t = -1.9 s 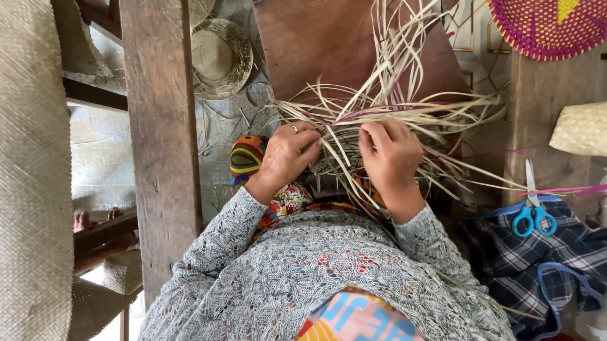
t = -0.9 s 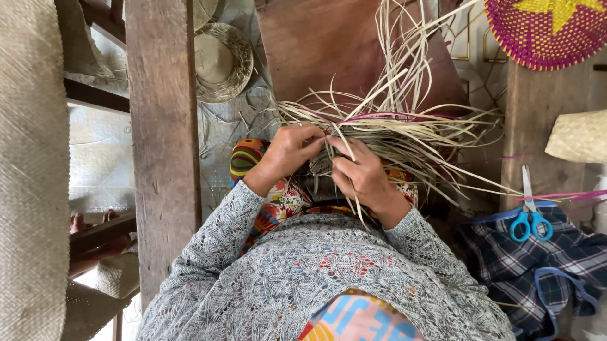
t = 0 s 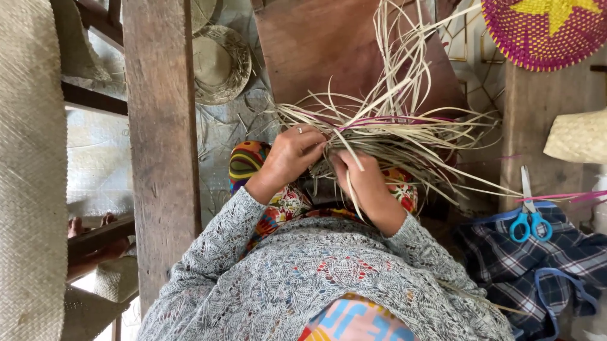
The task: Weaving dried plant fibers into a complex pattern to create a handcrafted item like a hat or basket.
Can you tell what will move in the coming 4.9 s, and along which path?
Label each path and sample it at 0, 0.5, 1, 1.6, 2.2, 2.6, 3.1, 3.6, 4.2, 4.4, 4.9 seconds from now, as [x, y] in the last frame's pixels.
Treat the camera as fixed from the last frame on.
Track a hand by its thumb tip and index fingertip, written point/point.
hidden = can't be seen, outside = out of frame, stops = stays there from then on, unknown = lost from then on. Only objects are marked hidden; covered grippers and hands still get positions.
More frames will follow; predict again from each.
left hand: [325, 145]/[326, 143] [327, 150]/[328, 142] [327, 142]/[327, 139] [328, 141]/[329, 138] [330, 141]/[332, 136] [329, 143]/[333, 139] [328, 141]/[331, 138] [328, 143]/[329, 141] [330, 137]/[331, 134] [330, 133]/[330, 133] [330, 131]/[331, 130]
right hand: [332, 161]/[332, 158] [338, 151]/[338, 157] [343, 135]/[340, 135] [339, 141]/[336, 137] [331, 147]/[327, 144] [336, 157]/[337, 158] [338, 155]/[337, 157] [344, 146]/[341, 136] [335, 126]/[336, 126] [340, 130]/[341, 124] [341, 136]/[338, 130]

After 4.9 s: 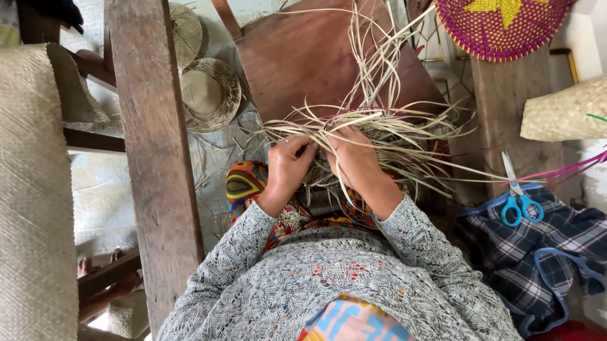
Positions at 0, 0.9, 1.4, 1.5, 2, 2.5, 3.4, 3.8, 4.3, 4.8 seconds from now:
left hand: [314, 140]/[314, 139] [314, 150]/[314, 146] [315, 147]/[312, 145] [316, 148]/[313, 146] [318, 150]/[312, 151] [255, 86]/[242, 84] [311, 145]/[308, 139] [310, 145]/[296, 132] [316, 182]/[321, 173] [299, 152]/[298, 153]
right hand: [326, 144]/[322, 138] [322, 165]/[320, 161] [399, 156]/[329, 185] [321, 198]/[305, 195] [310, 181]/[321, 174] [314, 176]/[319, 174] [313, 147]/[310, 142] [263, 226]/[259, 226] [335, 157]/[328, 149] [314, 152]/[309, 148]

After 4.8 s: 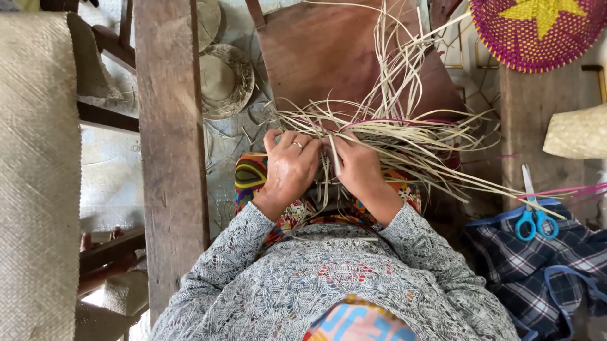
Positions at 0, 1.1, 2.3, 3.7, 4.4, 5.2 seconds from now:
left hand: [317, 146]/[316, 147] [323, 149]/[325, 149] [323, 160]/[326, 154] [322, 149]/[328, 149] [319, 151]/[325, 149] [325, 157]/[328, 152]
right hand: [330, 148]/[326, 143] [334, 164]/[335, 165] [330, 161]/[331, 164] [336, 165]/[333, 163] [338, 172]/[335, 176] [335, 148]/[334, 147]

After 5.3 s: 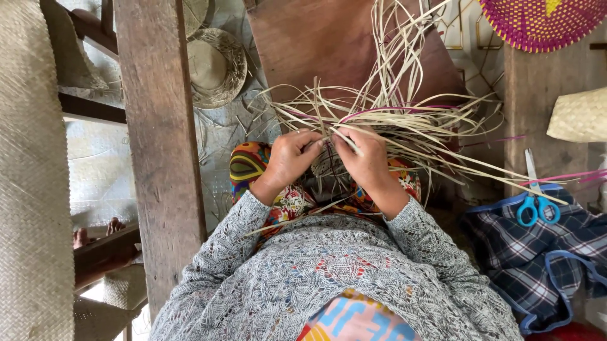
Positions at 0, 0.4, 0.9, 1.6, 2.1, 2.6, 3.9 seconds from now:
right hand: [333, 136]/[331, 136] [343, 141]/[345, 137] [343, 142]/[340, 134] [321, 132]/[323, 129] [334, 141]/[331, 139] [332, 139]/[326, 135] [335, 140]/[334, 137]

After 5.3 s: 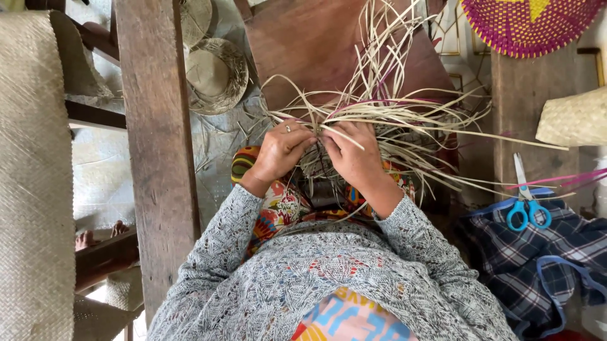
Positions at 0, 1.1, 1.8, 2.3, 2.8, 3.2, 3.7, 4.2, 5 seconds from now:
left hand: [315, 140]/[316, 139] [317, 145]/[314, 145] [315, 146]/[313, 143] [317, 139]/[315, 135] [315, 133]/[319, 132] [314, 135]/[315, 136] [315, 137]/[316, 135] [314, 134]/[316, 128] [317, 130]/[318, 123]
right hand: [327, 135]/[325, 134] [318, 138]/[312, 132] [315, 145]/[313, 142] [317, 152]/[321, 150] [335, 134]/[333, 129] [327, 134]/[330, 132] [323, 150]/[334, 162] [339, 137]/[337, 137] [326, 139]/[322, 136]

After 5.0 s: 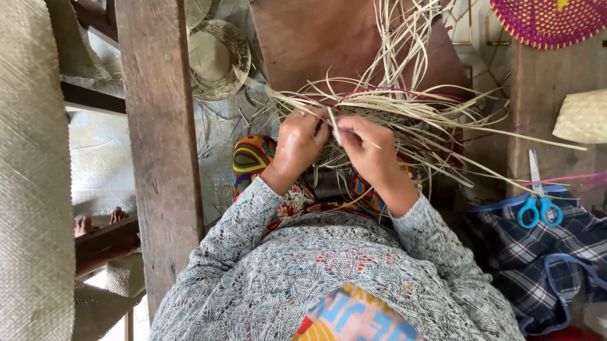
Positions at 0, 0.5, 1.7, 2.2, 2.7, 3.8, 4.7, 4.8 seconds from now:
left hand: [328, 121]/[329, 114] [325, 120]/[326, 116] [330, 119]/[334, 115] [329, 120]/[331, 116] [330, 115]/[326, 115] [321, 146]/[304, 158] [316, 119]/[315, 122] [313, 124]/[313, 127]
right hand: [337, 131]/[334, 128] [349, 121]/[351, 121] [334, 115]/[331, 111] [337, 142]/[336, 139] [340, 130]/[335, 123] [329, 149]/[321, 146] [327, 122]/[322, 94] [333, 123]/[320, 96]

